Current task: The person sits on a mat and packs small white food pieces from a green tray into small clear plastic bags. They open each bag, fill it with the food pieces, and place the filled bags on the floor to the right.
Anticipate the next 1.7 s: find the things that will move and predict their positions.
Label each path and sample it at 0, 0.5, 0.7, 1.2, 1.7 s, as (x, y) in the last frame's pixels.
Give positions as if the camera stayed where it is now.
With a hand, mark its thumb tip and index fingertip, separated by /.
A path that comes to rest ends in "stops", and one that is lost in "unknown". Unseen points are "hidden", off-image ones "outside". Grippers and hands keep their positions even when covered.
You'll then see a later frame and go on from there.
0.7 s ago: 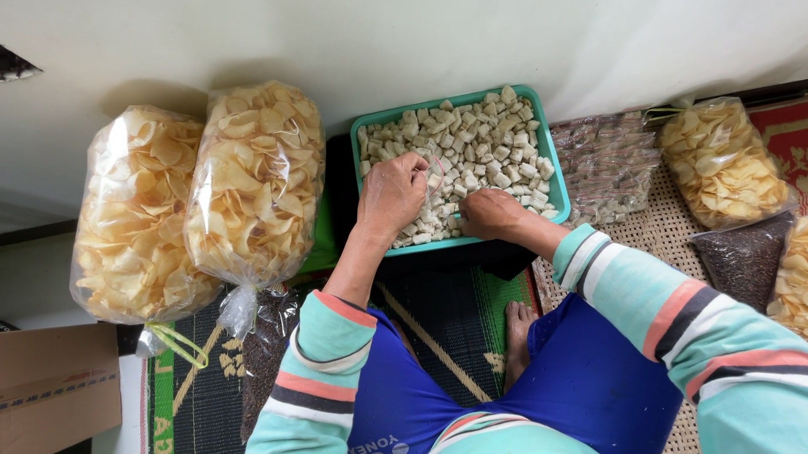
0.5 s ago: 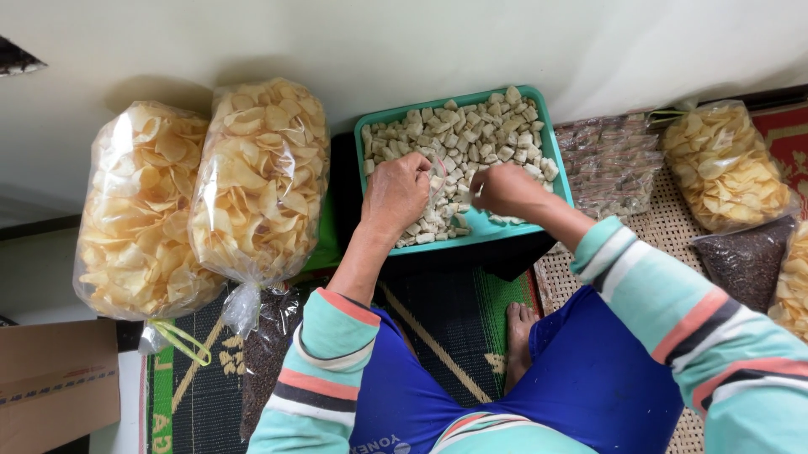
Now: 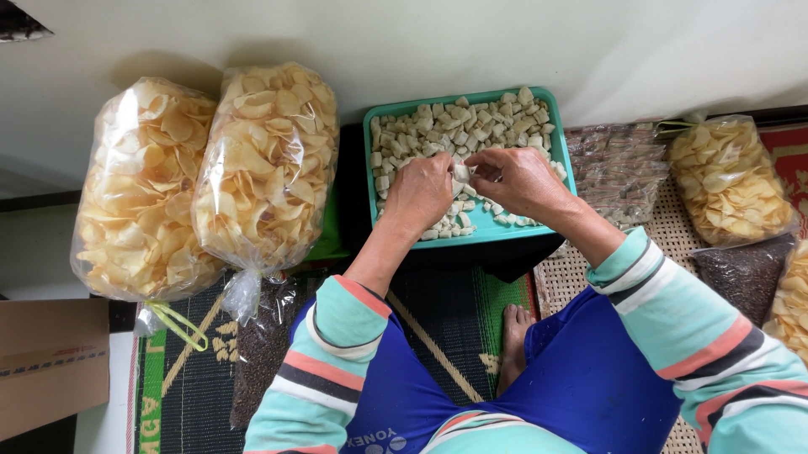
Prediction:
small clear plastic bag: (458, 184) (456, 183) (457, 182) (458, 177) (465, 167)
left hand: (444, 173)/(449, 176) (444, 173)/(449, 170) (442, 172)/(448, 168) (443, 170)/(448, 168) (444, 162)/(455, 154)
right hand: (476, 181)/(470, 162) (469, 184)/(466, 165) (468, 178)/(465, 161) (465, 168)/(466, 156) (482, 143)/(483, 136)

